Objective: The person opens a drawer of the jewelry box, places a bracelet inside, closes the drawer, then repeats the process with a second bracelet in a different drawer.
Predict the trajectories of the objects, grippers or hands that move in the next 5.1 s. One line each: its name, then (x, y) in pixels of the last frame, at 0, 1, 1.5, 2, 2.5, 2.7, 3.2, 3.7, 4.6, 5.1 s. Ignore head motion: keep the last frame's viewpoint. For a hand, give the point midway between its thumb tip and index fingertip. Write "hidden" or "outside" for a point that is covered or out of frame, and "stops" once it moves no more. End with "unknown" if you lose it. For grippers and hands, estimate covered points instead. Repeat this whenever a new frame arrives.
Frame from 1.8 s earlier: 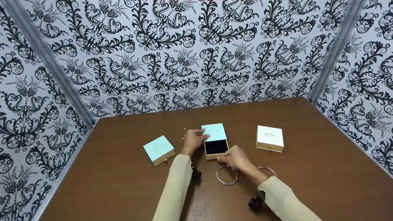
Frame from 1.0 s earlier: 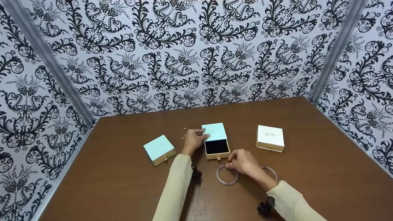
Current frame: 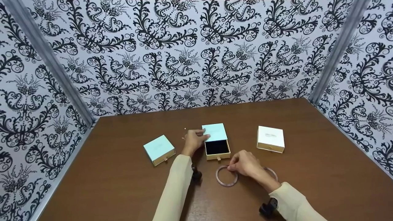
pale purple bangle bracelet: (227, 176) (223, 163) (223, 155) (220, 151) (218, 149) stops
right hand: (230, 170) (231, 158) (231, 152) (228, 148) (226, 146) (226, 146) (225, 146) (225, 146) (224, 157) (222, 161)

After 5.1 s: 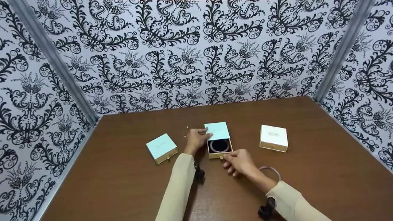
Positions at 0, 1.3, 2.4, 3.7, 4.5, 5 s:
right hand: (224, 159) (221, 161) (219, 158) (219, 152) (218, 150) (218, 148)

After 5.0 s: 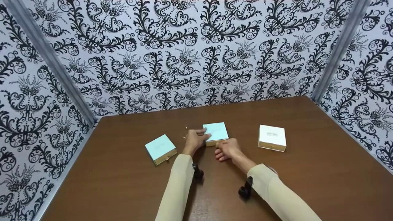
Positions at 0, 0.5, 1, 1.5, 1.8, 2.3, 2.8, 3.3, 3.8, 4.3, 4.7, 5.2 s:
left hand: (210, 134) (210, 133) (210, 133) (211, 133) (209, 130) (221, 132) (242, 140) (254, 147) (265, 150) (271, 150) stops
right hand: (217, 148) (217, 147) (217, 148) (225, 145) (237, 139) (260, 131) (275, 128) (279, 129) stops

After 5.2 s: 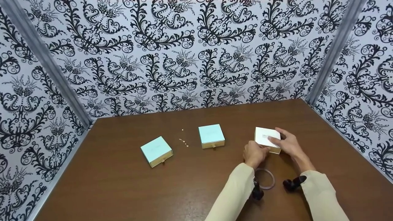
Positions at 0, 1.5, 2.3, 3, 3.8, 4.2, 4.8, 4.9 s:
left hand: (268, 152) (266, 156) (267, 160) (267, 164) (268, 166) stops

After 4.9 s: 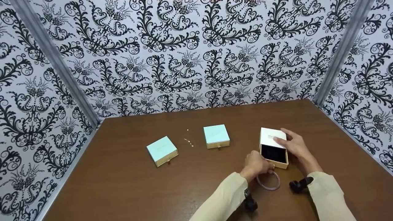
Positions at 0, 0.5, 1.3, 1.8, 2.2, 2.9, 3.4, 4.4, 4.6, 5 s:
mauve bangle bracelet: (268, 180) (268, 180) (268, 180) (268, 180) (268, 178) (274, 161) (273, 156) stops
left hand: (272, 169) (272, 169) (263, 174) (262, 174) (262, 171) (265, 159) (264, 153) (266, 149) stops

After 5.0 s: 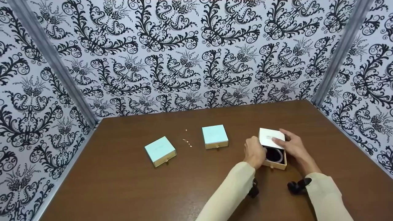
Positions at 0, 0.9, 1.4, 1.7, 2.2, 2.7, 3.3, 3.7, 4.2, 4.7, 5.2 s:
left hand: (264, 150) (270, 157) (273, 167) (273, 167) (274, 169) (273, 168) (275, 167) (275, 164) (274, 163) (274, 160) (274, 158)

